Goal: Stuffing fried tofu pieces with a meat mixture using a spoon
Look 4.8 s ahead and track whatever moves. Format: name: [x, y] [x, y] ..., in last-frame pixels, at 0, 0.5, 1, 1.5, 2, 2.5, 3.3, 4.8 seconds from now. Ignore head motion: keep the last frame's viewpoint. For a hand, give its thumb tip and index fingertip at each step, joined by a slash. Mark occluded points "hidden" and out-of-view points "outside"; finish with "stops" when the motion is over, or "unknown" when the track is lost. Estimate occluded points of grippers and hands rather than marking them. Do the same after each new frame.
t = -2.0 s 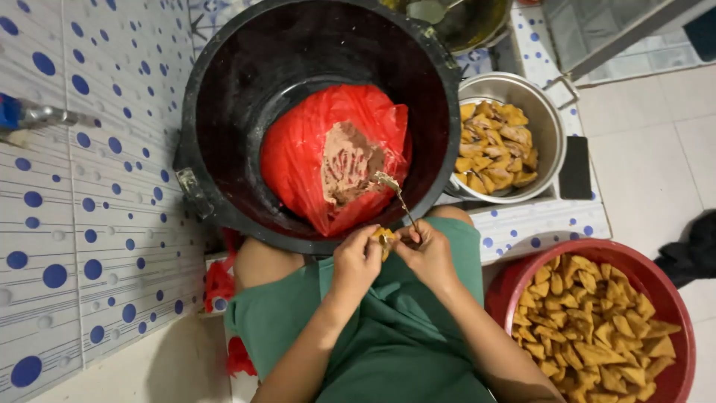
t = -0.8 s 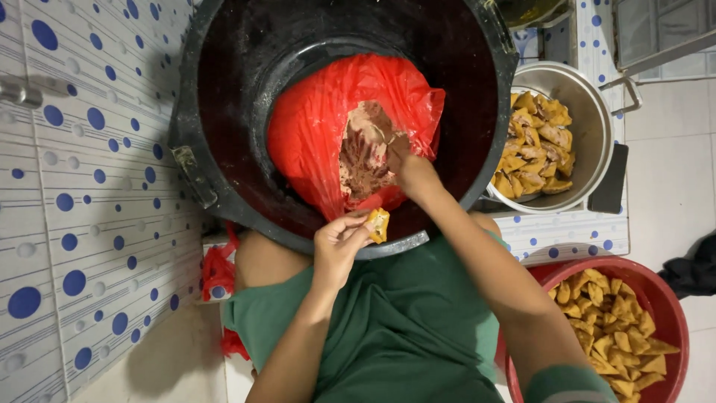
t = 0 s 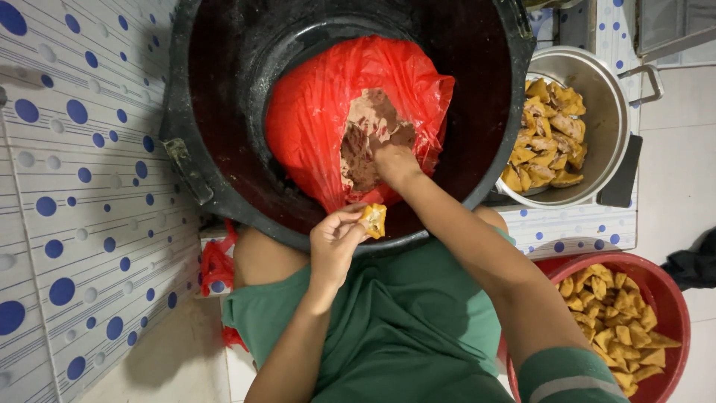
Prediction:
gold metal spoon: [373, 137] [410, 154] [403, 210] [404, 224] [426, 233] [420, 238] [439, 226] [430, 244]
fried tofu piece: [374, 221] [353, 205] [366, 212] [364, 217] [370, 215] [370, 216] [388, 225] [387, 229]
left hand: [366, 224]/[363, 214] [347, 208]/[344, 201] [356, 211]/[358, 210] [354, 213]/[356, 217] [355, 213]/[357, 213] [363, 218]/[359, 207] [380, 225]/[380, 215] [374, 227]/[382, 217]
right hand: [384, 159]/[386, 164] [442, 175]/[424, 163] [434, 245]/[422, 225] [446, 254]/[421, 236] [472, 265]/[446, 247] [459, 267]/[440, 250] [467, 259]/[449, 240] [467, 278]/[446, 263]

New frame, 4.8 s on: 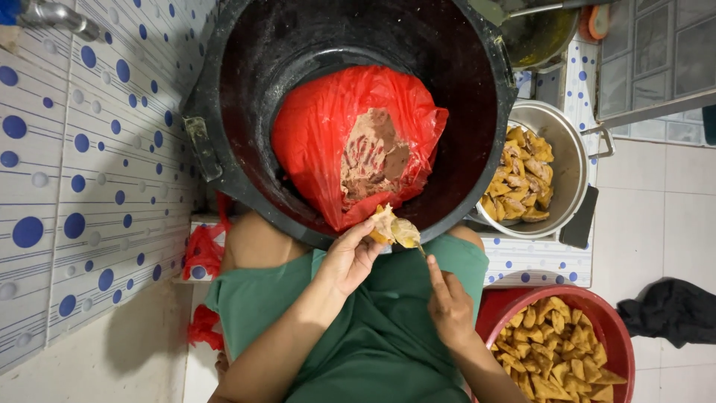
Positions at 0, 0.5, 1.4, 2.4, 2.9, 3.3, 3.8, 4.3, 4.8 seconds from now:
gold metal spoon: [418, 246] [431, 244] [435, 221] [426, 241] [417, 253] [451, 225] [426, 236] [591, 165] [560, 119]
fried tofu piece: [383, 226] [378, 219] [398, 250] [385, 235] [382, 223] [394, 254] [400, 272] [545, 182] [522, 128]
left hand: [372, 221]/[379, 215] [366, 217]/[366, 214] [396, 241]/[404, 238] [389, 229]/[388, 225] [385, 218]/[383, 214] [398, 246]/[397, 242] [411, 259]/[411, 262] [379, 221]/[394, 216] [393, 211]/[409, 209]
right hand: [448, 282]/[432, 263] [455, 274]/[441, 255] [438, 250]/[435, 238] [444, 267]/[426, 263] [440, 279]/[425, 272] [457, 259]/[451, 243] [420, 276]/[421, 256] [552, 181]/[566, 183] [529, 129]/[539, 137]

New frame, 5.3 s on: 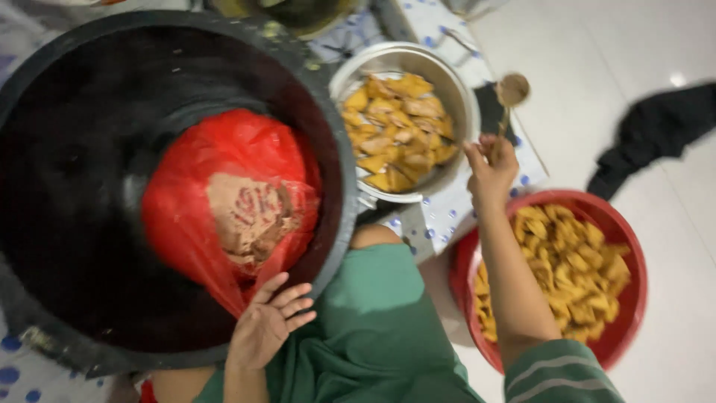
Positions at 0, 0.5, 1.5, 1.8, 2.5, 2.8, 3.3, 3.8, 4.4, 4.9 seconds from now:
gold metal spoon: [506, 115] [534, 260] [543, 259] [447, 344] [387, 351] [371, 347] [356, 318] [331, 302] [320, 287] [287, 280]
fried tofu piece: hidden hidden [509, 280] [406, 359] outside outside [340, 369] [316, 350] [303, 345] [286, 347]
left hand: [255, 310]/[285, 276] [253, 315]/[270, 280] [256, 344]/[266, 315] [353, 372]/[368, 351] outside/[349, 397] outside/[337, 394] [335, 381]/[331, 372] [309, 346]/[309, 338] [295, 348]/[291, 328] [277, 347]/[281, 342]
right hand: [469, 143]/[484, 142] [498, 278]/[519, 289] [507, 274]/[514, 283] [413, 360]/[449, 373] outside/[396, 392] outside/[386, 390] [344, 371]/[371, 361] [324, 355]/[346, 342] [309, 335]/[332, 327] [287, 333]/[307, 319]

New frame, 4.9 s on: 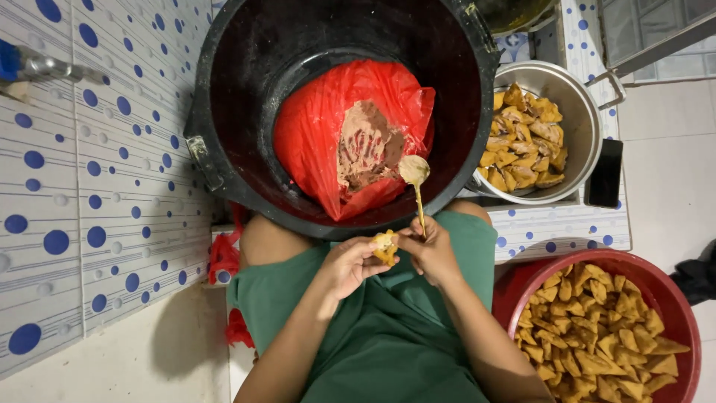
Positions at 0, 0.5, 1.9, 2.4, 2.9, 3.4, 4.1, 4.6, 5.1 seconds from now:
gold metal spoon: [417, 194] [385, 147] [394, 168] [398, 189] [406, 193] [401, 199] [402, 201] [410, 190] [412, 184]
fried tofu piece: [386, 247] [359, 220] [338, 190] [363, 188] [364, 188] [360, 177] [375, 192] [369, 192] [380, 209]
left hand: [379, 244]/[382, 243] [358, 224]/[354, 220] [330, 193]/[327, 185] [355, 186]/[356, 184] [354, 185]/[354, 188] [355, 186]/[352, 181] [363, 203]/[362, 195] [361, 193]/[359, 191] [373, 207]/[372, 202]
right hand: [393, 236]/[417, 232] [388, 173]/[390, 171] [428, 189]/[410, 177] [429, 217]/[412, 199] [448, 218]/[423, 200] [429, 222]/[414, 209] [430, 219]/[415, 208] [435, 216]/[420, 201] [435, 213]/[421, 200]

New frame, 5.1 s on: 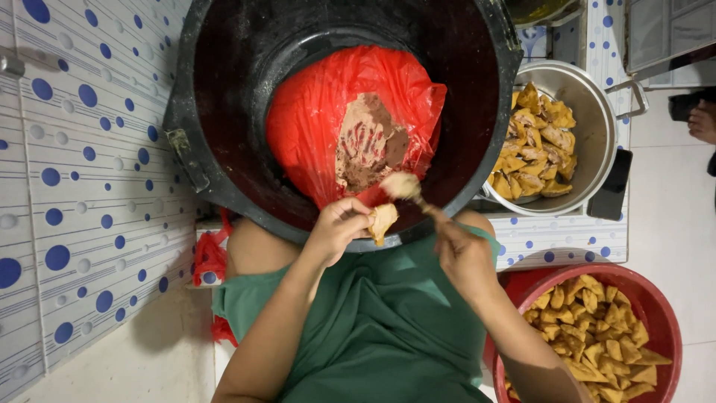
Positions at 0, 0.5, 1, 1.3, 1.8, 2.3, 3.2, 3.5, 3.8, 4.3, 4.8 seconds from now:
gold metal spoon: [418, 199] [411, 220] [419, 241] [446, 226] [421, 227] [417, 235] [444, 218] [592, 151] [540, 157] [519, 161] [584, 205]
fried tofu piece: [381, 222] [377, 214] [377, 215] [371, 206] [391, 236] [390, 219] [429, 254] [561, 176] [526, 172] [492, 165] [492, 163]
left hand: [374, 220]/[373, 213] [371, 212]/[367, 209] [365, 211]/[378, 208] [359, 205]/[351, 206] [390, 233]/[390, 224] [382, 220]/[382, 211] [411, 237]/[422, 245] [391, 214]/[393, 207] [396, 216]/[399, 206] [403, 217]/[404, 207] [402, 217]/[405, 209]
right hand: [441, 232]/[427, 217] [439, 254]/[427, 234] [447, 268]/[435, 254] [463, 259]/[458, 238] [453, 253]/[436, 235] [450, 265]/[433, 248] [430, 261]/[435, 235] [547, 180]/[569, 174] [518, 180]/[535, 168] [487, 173]/[502, 171] [557, 224]/[569, 220]

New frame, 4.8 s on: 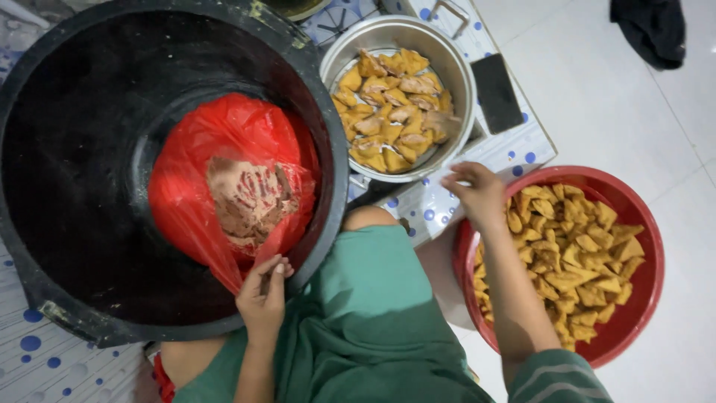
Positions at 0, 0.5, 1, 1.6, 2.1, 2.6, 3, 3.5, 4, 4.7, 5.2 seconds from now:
gold metal spoon: [455, 149] [560, 232] [624, 234] [626, 258] [448, 312] [387, 268] [361, 262] [300, 250] [250, 210] [253, 203] [234, 213]
fried tofu piece: hidden hidden hidden [574, 274] [380, 316] [358, 324] [333, 317] [292, 307] [239, 279] [194, 286] [197, 280]
left hand: [279, 268]/[280, 258] [279, 271]/[279, 262] [278, 273]/[277, 265] [292, 288]/[280, 272] [382, 324]/[374, 292] [355, 326]/[353, 296] [332, 314]/[327, 286] [286, 306]/[283, 299] [237, 288]/[225, 276] [193, 293]/[181, 285] [193, 287]/[187, 278]
right hand: [441, 180]/[451, 169] [523, 246]/[545, 261] [590, 254]/[606, 268] [556, 265]/[592, 289] [402, 350]/[449, 356] [360, 323]/[400, 319] [340, 317]/[376, 312] [300, 301]/[327, 290] [267, 221]/[276, 231] [268, 212]/[274, 215] [268, 213]/[249, 212]

